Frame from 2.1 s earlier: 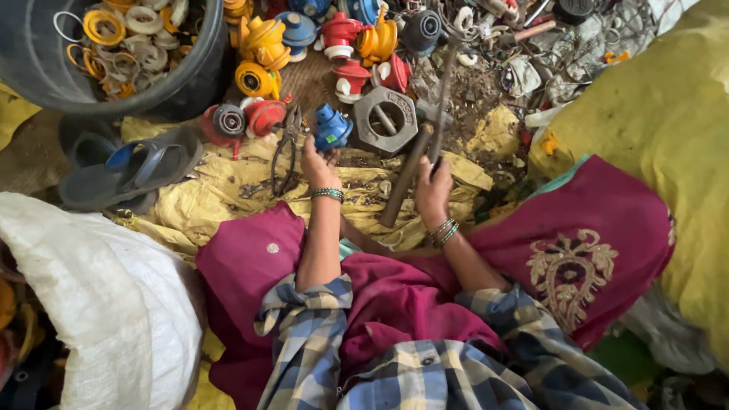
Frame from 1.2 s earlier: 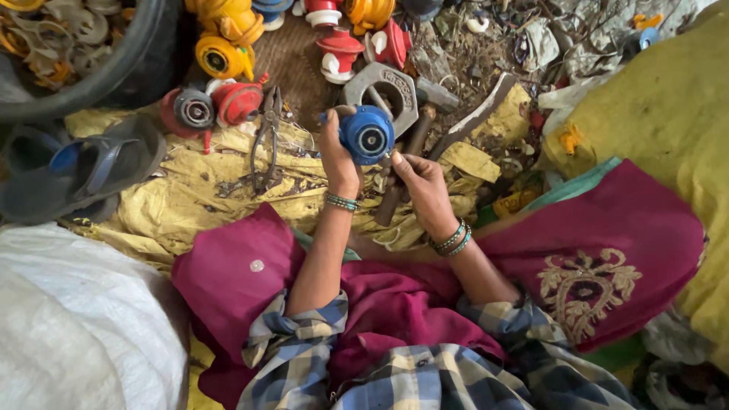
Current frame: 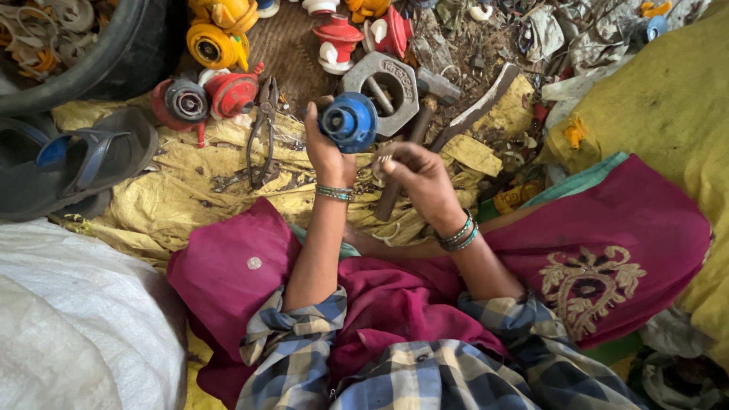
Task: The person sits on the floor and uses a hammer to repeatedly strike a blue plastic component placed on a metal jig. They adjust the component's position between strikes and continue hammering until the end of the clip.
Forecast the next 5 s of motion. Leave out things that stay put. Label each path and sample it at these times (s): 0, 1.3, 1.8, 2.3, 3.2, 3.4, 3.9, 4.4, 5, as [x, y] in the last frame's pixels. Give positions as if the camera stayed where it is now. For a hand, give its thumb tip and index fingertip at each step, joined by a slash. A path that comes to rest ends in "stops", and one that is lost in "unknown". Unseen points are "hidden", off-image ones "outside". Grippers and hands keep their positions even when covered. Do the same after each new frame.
blue gas regulator: [349, 122] [391, 125] [411, 136] [379, 156] [357, 107] [361, 105] [361, 98] [371, 97] [374, 94]
wooden-handled hammer: [415, 139] [415, 139] [415, 139] [415, 139] [415, 153] [424, 149] [433, 149] [422, 151] [452, 142]
left hand: [308, 108]/[326, 101] [354, 100]/[379, 98] [388, 131]/[384, 119] [370, 112]/[377, 134] [327, 76]/[334, 96] [329, 76]/[332, 91] [329, 78]/[328, 86] [338, 77]/[334, 80] [342, 74]/[336, 79]
right hand: [386, 171]/[381, 162] [402, 135]/[408, 109] [433, 119]/[416, 122] [409, 121]/[411, 122] [384, 143]/[423, 124] [409, 123]/[414, 120] [425, 121]/[422, 125] [427, 171]/[453, 135] [444, 157]/[475, 132]

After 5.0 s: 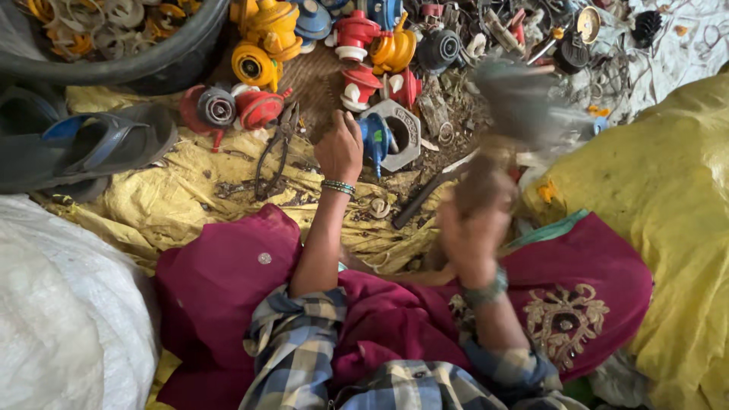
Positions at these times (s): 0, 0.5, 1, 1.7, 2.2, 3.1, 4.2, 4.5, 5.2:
blue gas regulator: [375, 137] [374, 136] [372, 137] [366, 136] [362, 140] [355, 142] [366, 144] stops
wooden-handled hammer: [490, 165] [556, 164] [483, 171] [554, 165] [423, 207] [420, 213] [441, 192] [475, 175] [418, 187]
right hand: [439, 197]/[470, 178] [488, 192]/[524, 180] [451, 209]/[475, 183] [486, 205]/[524, 182] [405, 225]/[422, 213] [400, 223]/[411, 215] [418, 219]/[435, 194] [431, 207]/[448, 195] [407, 208]/[428, 186]

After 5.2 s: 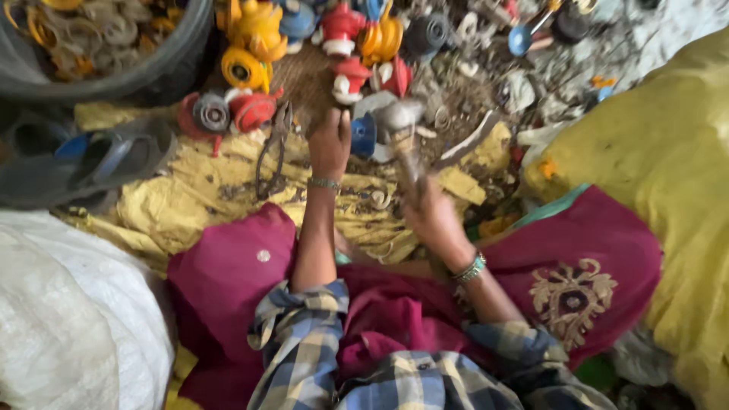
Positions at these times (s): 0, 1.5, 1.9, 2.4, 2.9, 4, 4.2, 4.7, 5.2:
blue gas regulator: [362, 136] [336, 121] [364, 124] [357, 128] [360, 129] [361, 128] [358, 121] [348, 130] [345, 133]
wooden-handled hammer: [410, 173] [413, 201] [411, 200] [410, 197] [423, 161] [523, 150] [399, 175] [426, 203] [428, 196]
left hand: [347, 113]/[341, 120] [309, 103]/[312, 116] [348, 119]/[344, 120] [341, 119]/[340, 121] [347, 125]/[345, 127] [349, 119]/[344, 127] [352, 116]/[346, 120] [326, 106]/[324, 112] [318, 109]/[318, 123]
right hand: [408, 198]/[428, 173] [406, 220]/[422, 198] [405, 219]/[421, 200] [400, 210]/[408, 203] [414, 187]/[421, 173] [468, 188]/[454, 184] [400, 190]/[409, 182] [416, 191]/[413, 193] [420, 192]/[424, 187]

